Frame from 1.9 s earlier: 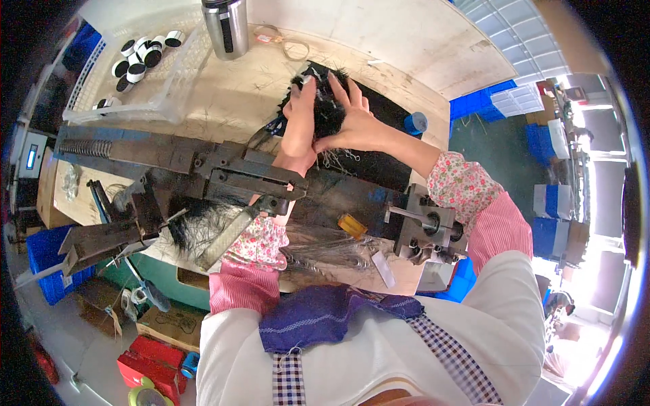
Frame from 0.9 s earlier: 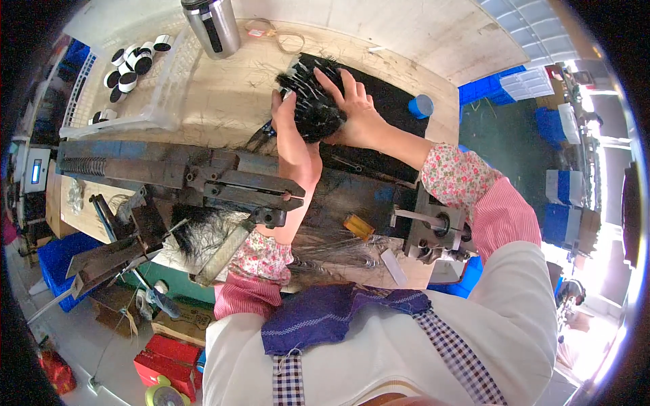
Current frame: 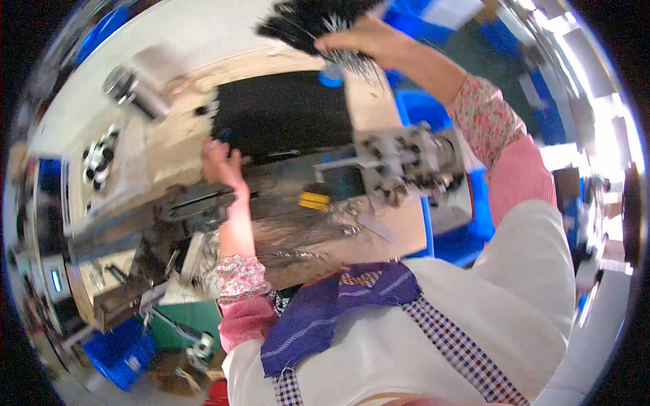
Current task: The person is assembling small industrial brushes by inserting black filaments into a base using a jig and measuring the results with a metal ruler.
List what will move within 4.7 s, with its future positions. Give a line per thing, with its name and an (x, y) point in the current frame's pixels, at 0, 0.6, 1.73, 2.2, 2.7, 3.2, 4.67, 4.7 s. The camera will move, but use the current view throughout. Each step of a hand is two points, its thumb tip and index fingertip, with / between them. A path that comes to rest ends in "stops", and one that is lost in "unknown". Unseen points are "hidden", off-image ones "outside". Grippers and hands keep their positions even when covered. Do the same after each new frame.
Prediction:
bundle of black wire-handled brushes: (317, 25) (518, 184) (441, 199) stops
short black bristle brush: (201, 110) (201, 110) (201, 110) (201, 110) (201, 110) hidden (445, 203) (443, 202)
left hand: (212, 144)/(207, 141) (190, 139)/(190, 136) (186, 148)/(189, 143) (213, 140)/(213, 134) (242, 144)/(242, 139) (271, 164)/(262, 156) (413, 254)/(417, 250) (412, 254)/(415, 251)
right hand: (318, 46)/(327, 49) (493, 185)/(492, 177) (414, 217)/(428, 207) (425, 229)/(432, 211) (503, 150)/(495, 146) (193, 116)/(185, 107) (446, 208)/(449, 205) (444, 205)/(448, 203)

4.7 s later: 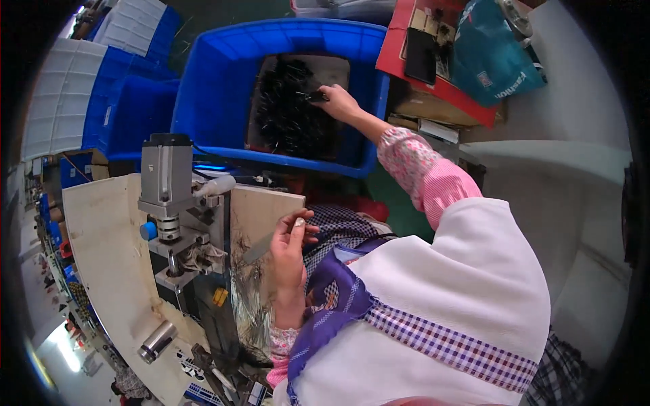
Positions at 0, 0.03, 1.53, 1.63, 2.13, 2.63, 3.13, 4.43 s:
steel ruler: (427, 130) (427, 130) (427, 130) (427, 130) (427, 130) (427, 130) (408, 137) (199, 385)
black brush with wire loop handle: hidden hidden hidden hidden hidden (270, 225) (256, 242) (199, 385)
black brush with wire loop handle: hidden hidden (436, 53) (436, 51) (315, 146) (264, 207) (252, 214) (168, 363)
right hand: (315, 104)/(317, 95) (315, 100)/(318, 91) (439, 65)/(445, 69) (437, 66)/(442, 69) (339, 177)/(338, 171) (413, 144)/(411, 141) (431, 142)/(429, 138) (234, 308)/(208, 313)

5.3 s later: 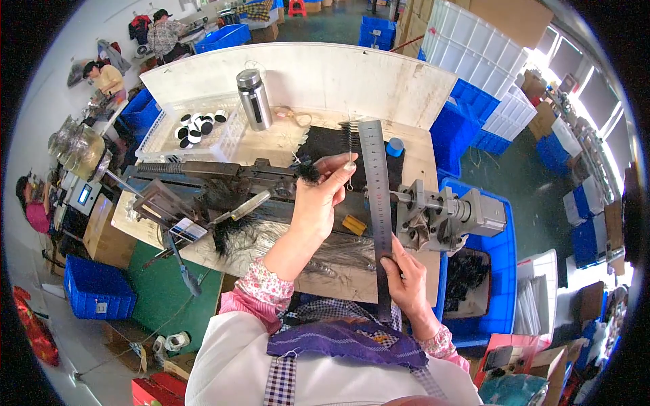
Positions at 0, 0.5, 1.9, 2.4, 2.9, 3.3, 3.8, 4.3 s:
steel ruler: (380, 213) (374, 216) (369, 226) (370, 225) (370, 222) (370, 226) (442, 203) (463, 213)
black brush with wire loop handle: (309, 174) (304, 175) (318, 175) (321, 172) (314, 187) (316, 190) (367, 209) (371, 205)
black brush with wire loop handle: (350, 144) (344, 147) (356, 156) (358, 154) (354, 157) (350, 158) (384, 182) (413, 227)
left hand: (351, 167)/(352, 159) (347, 169)/(346, 162) (363, 177)/(359, 173) (363, 176)/(359, 173) (360, 186)/(356, 181) (358, 188)/(358, 185) (380, 211)/(386, 211) (381, 223)/(380, 223)
right hand: (386, 260)/(391, 232) (382, 263)/(388, 233) (378, 268)/(382, 241) (378, 266)/(382, 242) (376, 272)/(378, 246) (377, 273)/(382, 247) (396, 247)/(406, 220) (434, 212)/(423, 216)

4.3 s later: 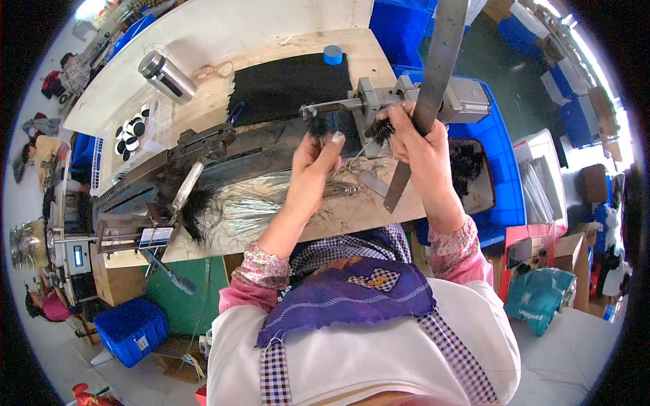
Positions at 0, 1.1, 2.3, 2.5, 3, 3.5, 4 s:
steel ruler: (429, 101) (330, 121) (320, 128) (319, 129) (326, 134) (318, 138) (317, 139)
black brush with wire loop handle: (318, 126) (224, 75) (240, 83) (240, 85) (245, 90) (243, 83) (243, 85)
black brush with wire loop handle: (374, 136) (191, 116) (200, 118) stops
left hand: (337, 143)/(336, 143) (238, 95)/(241, 84) (253, 97)/(255, 93) (254, 100)/(255, 97) (259, 104)/(259, 102) (254, 97)/(253, 97) (254, 99)/(252, 99)
right hand: (394, 110)/(383, 119) (354, 158)/(351, 131) (349, 165)/(343, 139) (348, 164)/(342, 137) (353, 168)/(347, 142) (344, 173)/(337, 145) (341, 174)/(336, 146)

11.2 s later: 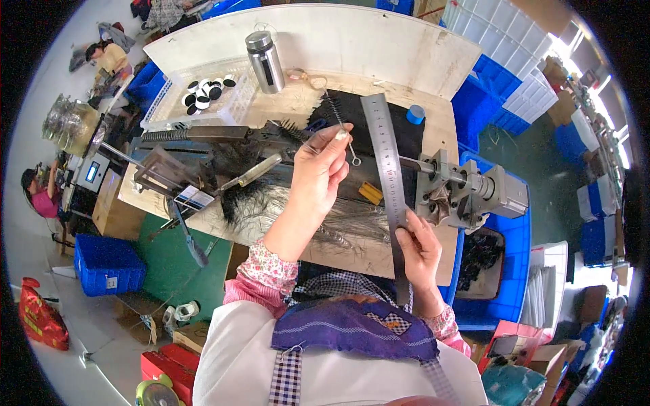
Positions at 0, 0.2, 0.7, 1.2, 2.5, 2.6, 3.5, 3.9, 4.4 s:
steel ruler: (393, 193) (390, 194) (404, 192) (420, 193) (414, 194) (413, 194) (408, 195) (406, 195) (401, 196)
black brush with wire loop handle: (340, 124) (342, 124) (358, 114) (381, 108) (382, 118) (381, 119) (385, 119) (382, 121) (380, 120)
black brush with wire loop handle: (292, 135) (295, 138) (315, 124) (337, 118) (335, 126) stops
left hand: (343, 136)/(347, 128) (346, 139)/(351, 132) (360, 129)/(366, 122) (381, 127)/(388, 124) (383, 135)/(386, 132) stops
right hand: (402, 232)/(406, 210) (399, 234)/(402, 211) (407, 227)/(415, 204) (420, 227)/(429, 207) (416, 228)/(425, 207) (416, 227)/(425, 207) (412, 229)/(420, 206) (409, 230)/(417, 208) (404, 230)/(413, 207)

